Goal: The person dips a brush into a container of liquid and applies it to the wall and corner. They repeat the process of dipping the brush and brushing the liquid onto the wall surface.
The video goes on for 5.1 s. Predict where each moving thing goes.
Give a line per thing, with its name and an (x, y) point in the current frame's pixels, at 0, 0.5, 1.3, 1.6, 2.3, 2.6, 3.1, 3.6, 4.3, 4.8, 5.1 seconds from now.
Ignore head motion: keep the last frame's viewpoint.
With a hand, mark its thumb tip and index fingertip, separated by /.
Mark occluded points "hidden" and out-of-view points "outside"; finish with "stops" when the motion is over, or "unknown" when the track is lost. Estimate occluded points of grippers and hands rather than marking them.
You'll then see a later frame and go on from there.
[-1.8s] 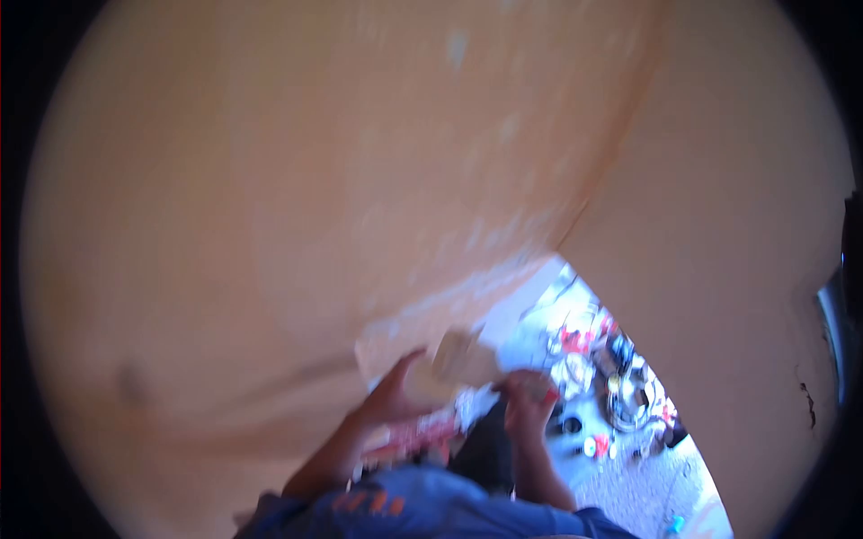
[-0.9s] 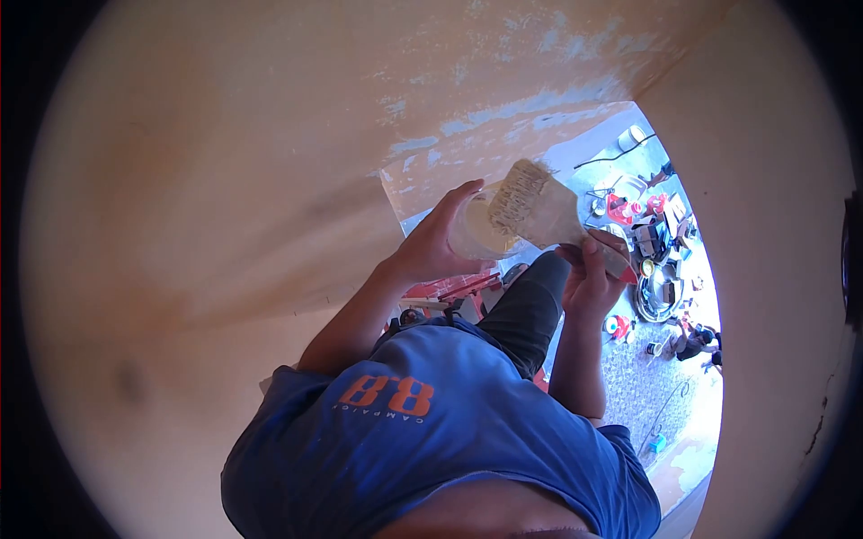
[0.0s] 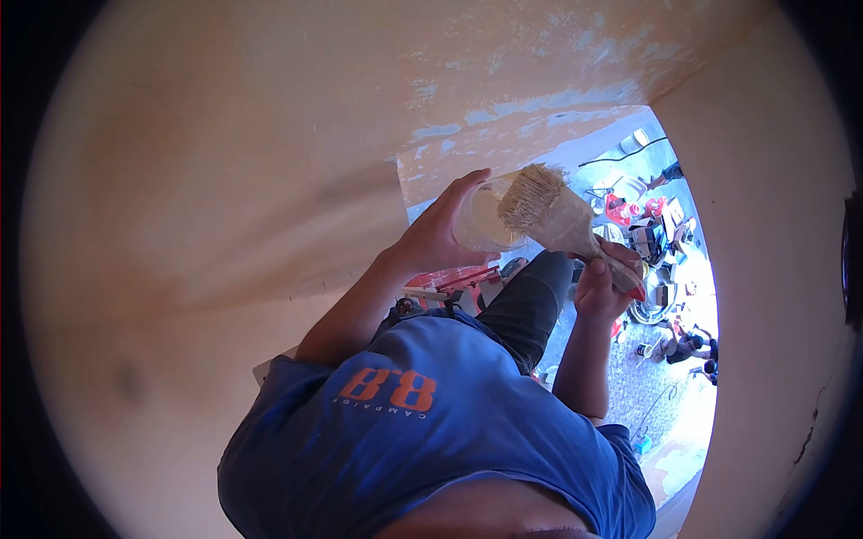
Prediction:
paintbrush with red-tipped handle: (568, 225) (566, 221) (568, 222) (567, 221) (582, 218) (609, 210) (737, 184) hidden hidden hidden hidden
clear plastic paint container: (492, 216) (489, 215) (491, 218) (490, 217) (511, 204) (533, 201) (541, 198) (558, 185) (531, 138) (570, 169) (557, 174)
left hand: (494, 259)/(488, 171) (493, 259)/(486, 171) (493, 261)/(488, 172) (495, 263)/(485, 172) (514, 254)/(506, 157) (536, 249)/(525, 151) (546, 253)/(531, 152) (556, 259)/(550, 126) (539, 226)/(523, 86) (567, 252)/(555, 106) (559, 258)/(547, 115)
right hand: (596, 262)/(606, 243) (593, 262)/(604, 245) (595, 260)/(606, 240) (597, 257)/(606, 238) (623, 238)/(621, 230) (647, 237)/(640, 228) (748, 228)/(746, 210) unknown

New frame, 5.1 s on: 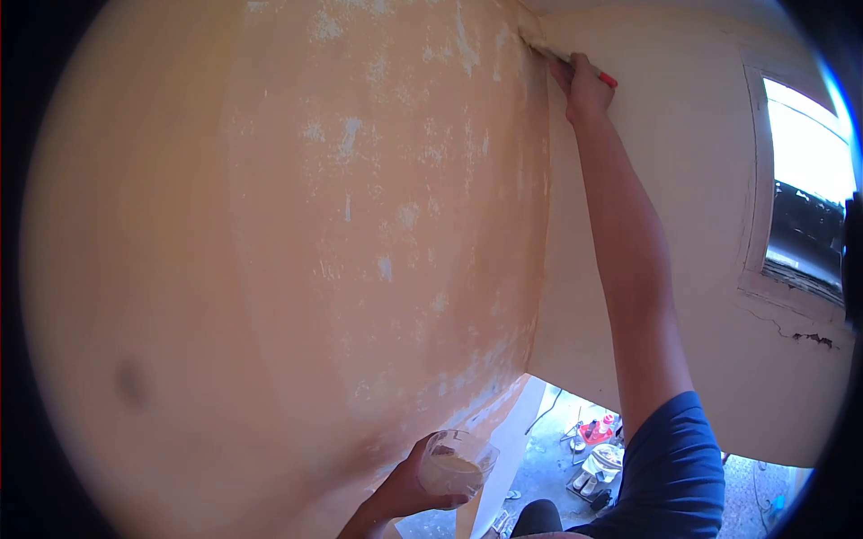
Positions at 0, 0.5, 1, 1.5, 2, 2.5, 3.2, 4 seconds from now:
paintbrush with red-tipped handle: (561, 57) (574, 83) (562, 31) (569, 103) (571, 94) (562, 95) (576, 181) (568, 163)
clear plastic paint container: (454, 464) (462, 464) (462, 458) (477, 461) (476, 467) (475, 471) (475, 478) (468, 483)
left hand: (469, 498)/(442, 436) (476, 502)/(451, 436) (476, 494)/(451, 432) (487, 496)/(468, 434) (487, 500)/(466, 438) (486, 509)/(466, 443) (484, 515)/(467, 448) (482, 521)/(462, 453)
right hand: (575, 54)/(573, 60) (585, 58)/(588, 66) (576, 12)/(578, 21) (588, 97)/(585, 102) (583, 89)/(582, 93) (571, 73)/(574, 80) (596, 175)/(594, 179) (587, 155)/(581, 156)

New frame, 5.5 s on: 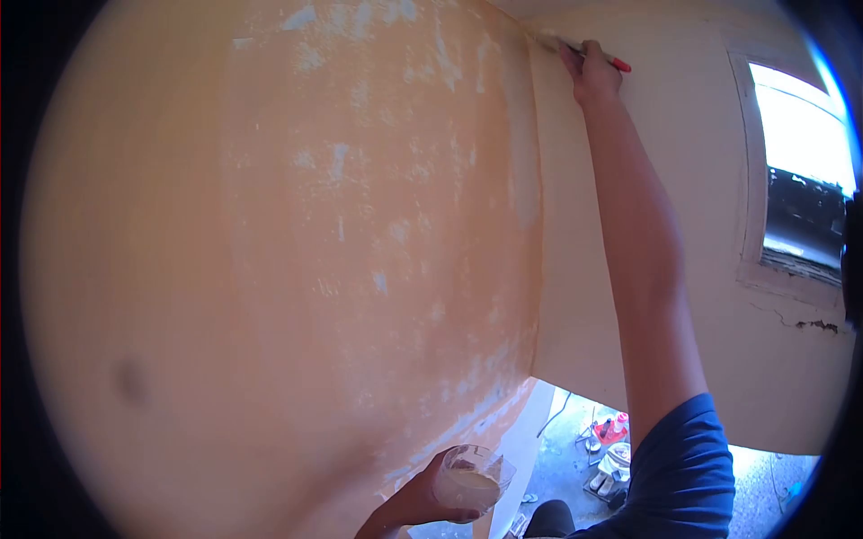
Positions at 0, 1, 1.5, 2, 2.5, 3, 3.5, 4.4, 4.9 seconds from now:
paintbrush with red-tipped handle: (574, 49) (554, 138) (560, 228) (556, 253) (552, 273) (551, 311) (558, 268) (563, 214) (557, 312)
clear plastic paint container: (472, 478) (464, 475) (480, 493) (476, 501) (471, 509) (468, 512) (464, 515) (467, 509) (473, 511)
left hand: (481, 515)/(465, 453) (475, 508)/(458, 450) (487, 531)/(473, 463) (481, 538)/(468, 471) outside/(464, 477) outside/(461, 479) outside/(459, 483) outside/(461, 477) outside/(467, 477)
right hand: (585, 41)/(581, 48) (571, 133)/(567, 133) (574, 215)/(570, 216) (570, 255)/(570, 249) (565, 261)/(564, 259) (565, 311)/(566, 307) (572, 264)/(571, 260) (576, 207)/(572, 207) (573, 308)/(573, 302)

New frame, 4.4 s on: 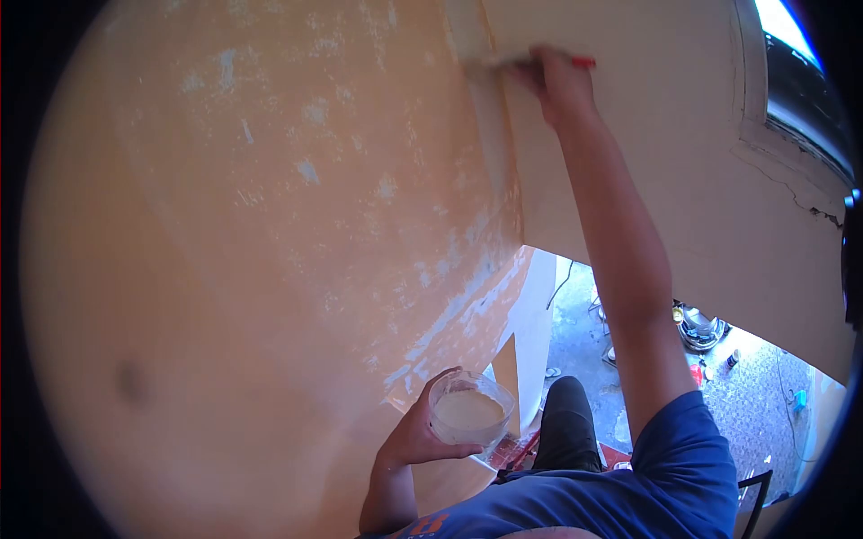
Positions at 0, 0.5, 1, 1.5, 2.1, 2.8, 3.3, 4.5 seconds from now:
paintbrush with red-tipped handle: (519, 59) (535, 169) (527, 177) (531, 162) (539, 253) (542, 275) (539, 204) (531, 260)
clear plastic paint container: (468, 410) (475, 411) (478, 411) (470, 416) (478, 414) (485, 414) hidden (478, 408)
left hand: (481, 451)/(458, 372) (487, 452)/(464, 372) (486, 453)/(466, 372) (480, 459)/(460, 381) (487, 457)/(467, 378) (490, 458)/(476, 377) unknown
right hand: (534, 50)/(529, 51) (552, 162)/(552, 157) (542, 177)/(543, 175) (545, 153)/(544, 148) (549, 253)/(552, 248) (554, 274)/(554, 271) (559, 208)/(556, 198) (543, 253)/(548, 247)

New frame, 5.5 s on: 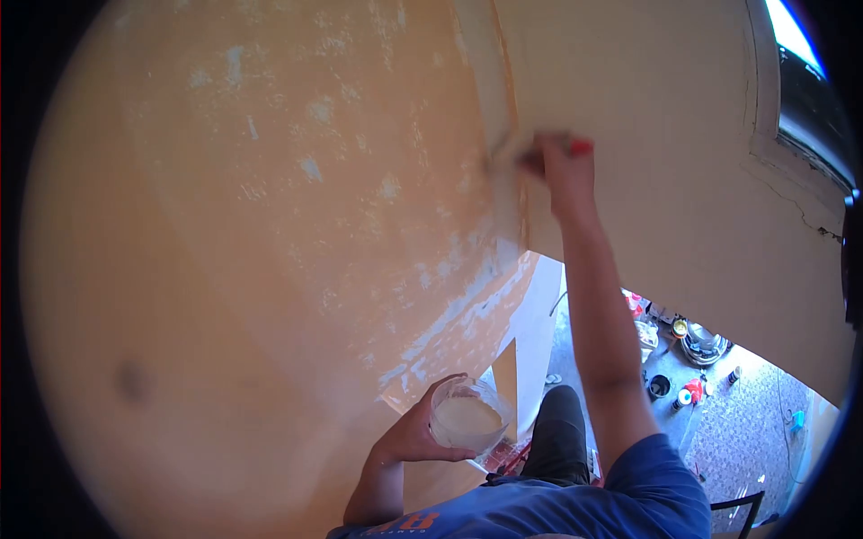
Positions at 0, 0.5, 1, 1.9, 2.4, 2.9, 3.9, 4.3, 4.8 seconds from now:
paintbrush with red-tipped handle: (526, 151) (535, 116) outside outside outside (532, 90) (553, 145) (552, 264) (547, 239)
clear plastic paint container: (468, 413) (467, 413) (463, 399) (456, 380) (462, 381) (474, 396) (468, 407) (462, 411) (453, 419)
right hand: (542, 137)/(535, 138) (552, 116)/(548, 115) outside outside outside (544, 64)/(546, 75) (572, 148)/(572, 141) (564, 260)/(565, 258) (562, 234)/(559, 231)

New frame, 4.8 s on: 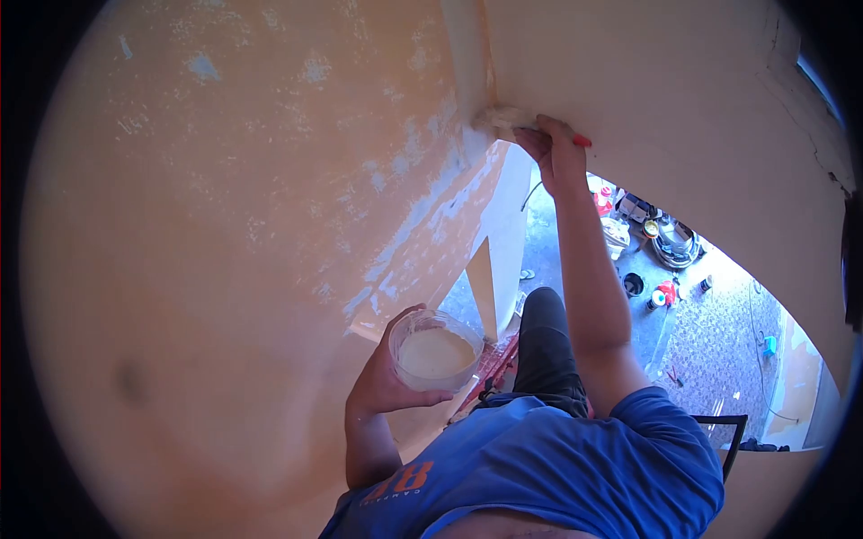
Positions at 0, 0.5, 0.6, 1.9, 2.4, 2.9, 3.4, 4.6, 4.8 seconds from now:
paintbrush with red-tipped handle: (523, 124) (525, 162) (519, 138) (513, 114) (515, 15) (529, 143) (512, 8) (512, 103) (535, 136)
clear plastic paint container: (436, 350) (453, 353) (458, 353) hidden hidden (464, 349) (461, 353) (449, 350) (447, 350)
right hand: (542, 119)/(537, 116) (543, 164)/(540, 157) (534, 136)/(531, 129) (533, 119)/(530, 111) (535, 8)/(531, 4) (544, 133)/(543, 125) (540, 9)/(533, 3) (528, 124)/(523, 105) (553, 149)/(540, 135)

